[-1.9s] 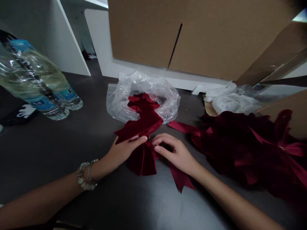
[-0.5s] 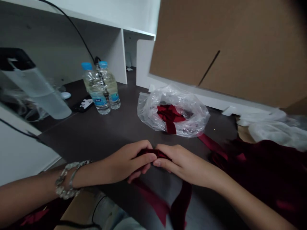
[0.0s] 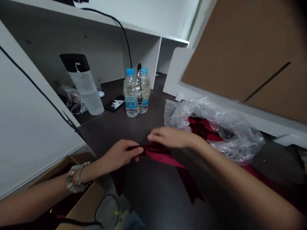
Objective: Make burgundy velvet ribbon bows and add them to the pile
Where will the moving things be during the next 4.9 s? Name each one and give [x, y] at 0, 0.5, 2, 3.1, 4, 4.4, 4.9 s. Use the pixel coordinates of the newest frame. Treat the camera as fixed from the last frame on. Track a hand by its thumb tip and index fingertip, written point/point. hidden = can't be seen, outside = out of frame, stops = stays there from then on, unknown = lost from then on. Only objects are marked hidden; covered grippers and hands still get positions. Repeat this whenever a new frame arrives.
burgundy velvet bow: [145, 150] [141, 122] [140, 116] [198, 189] [187, 190] [162, 188] [144, 133]
left hand: [145, 148]/[138, 159] [140, 121]/[140, 125] [138, 116]/[138, 117] [178, 181]/[186, 179] [179, 189]/[182, 195] [158, 184]/[162, 182] [144, 133]/[146, 138]
right hand: [147, 136]/[152, 143] [122, 66]/[127, 74] [124, 67]/[127, 73] [220, 206]/[211, 196] [188, 199]/[187, 200] [172, 166]/[168, 160] [119, 68]/[127, 72]

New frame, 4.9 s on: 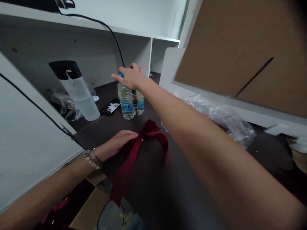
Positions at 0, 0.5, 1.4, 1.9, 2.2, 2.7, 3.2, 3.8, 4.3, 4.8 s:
burgundy velvet bow: [142, 135] [138, 120] [136, 120] [137, 120] [137, 121] [184, 157] [203, 199] outside hidden hidden
left hand: [142, 135]/[144, 140] [136, 122]/[139, 123] [133, 122]/[137, 121] [133, 121]/[138, 119] [135, 123]/[138, 124] [168, 151]/[181, 149] [195, 217]/[209, 209] [207, 218]/outside [195, 210]/outside [193, 208]/[220, 228]
right hand: [111, 72]/[120, 76] [116, 73]/[120, 74] [117, 74]/[122, 73] [115, 74]/[122, 74] [117, 71]/[121, 65] [206, 169]/[200, 160] [215, 211]/[207, 190] outside unknown

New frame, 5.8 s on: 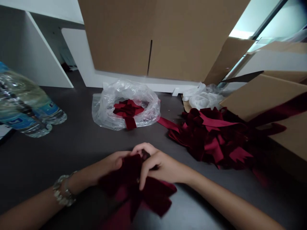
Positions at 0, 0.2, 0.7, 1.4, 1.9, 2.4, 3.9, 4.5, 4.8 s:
burgundy velvet bow with gold tie: [138, 181] [138, 158] [139, 158] [138, 151] [149, 145] [143, 146] [144, 144] stops
right hand: [141, 177]/[141, 188] [142, 153]/[138, 156] [138, 162]/[139, 162] [161, 150]/[163, 149] [164, 129]/[164, 132] [162, 128]/[165, 137] [165, 140]/[161, 142] [166, 144]/[164, 144] [166, 143]/[159, 136]

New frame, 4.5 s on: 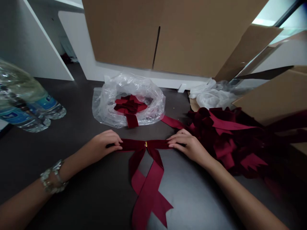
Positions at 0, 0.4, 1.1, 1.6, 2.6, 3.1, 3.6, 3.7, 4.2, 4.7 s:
left hand: [121, 146]/[118, 150] [122, 146]/[116, 148] [120, 145]/[122, 143] [119, 144]/[121, 143] [147, 147]/[147, 146] [145, 150]/[150, 143] [132, 164]/[137, 160] [135, 159]/[136, 158] [140, 157]/[139, 143] [140, 147]/[143, 144]
right hand: [169, 145]/[167, 145] [170, 145]/[162, 137] [173, 145]/[169, 142] [173, 143]/[168, 142] [159, 149]/[158, 151] [163, 147]/[160, 145] [149, 147]/[149, 149] [149, 147]/[149, 148] [148, 149]/[144, 148] [146, 149]/[145, 152]

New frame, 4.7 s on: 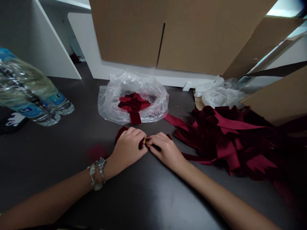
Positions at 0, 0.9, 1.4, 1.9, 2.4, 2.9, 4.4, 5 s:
burgundy velvet bow with gold tie: [144, 142] [142, 146] [142, 145] [142, 145] [138, 143] stops
short burgundy velvet strip: [135, 118] [135, 118] [135, 118] [134, 118] [140, 121] [130, 126] [139, 132] [139, 132]
left hand: [142, 144]/[146, 141] [141, 149]/[142, 145] [140, 148]/[143, 144] [143, 148]/[144, 143] [134, 126]/[139, 126] [131, 125]/[130, 125] [139, 136]/[139, 133] [139, 135]/[138, 132]
right hand: [148, 146]/[147, 148] [148, 150]/[146, 152] [147, 150]/[145, 151] [138, 124]/[133, 118] [145, 118]/[148, 114] [137, 158]/[135, 160] [143, 135]/[143, 133] [143, 135]/[143, 134]

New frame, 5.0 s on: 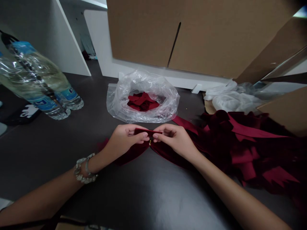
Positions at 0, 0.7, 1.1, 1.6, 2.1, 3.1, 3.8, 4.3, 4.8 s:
burgundy velvet bow with gold tie: [150, 143] [150, 143] [150, 143] [150, 143] [148, 142] [154, 139] [154, 146] [152, 140] [154, 138]
short burgundy velvet strip: [149, 132] [151, 132] [150, 138] [150, 139] [149, 142] [154, 138] [155, 145] [153, 139] [154, 138]
left hand: [150, 135]/[148, 132] [143, 134]/[147, 129] [148, 152]/[150, 154] [147, 151]/[149, 153] [146, 158]/[148, 151] [150, 138]/[148, 133] [154, 148]/[156, 136] [152, 141]/[155, 139] [151, 140]/[149, 135]

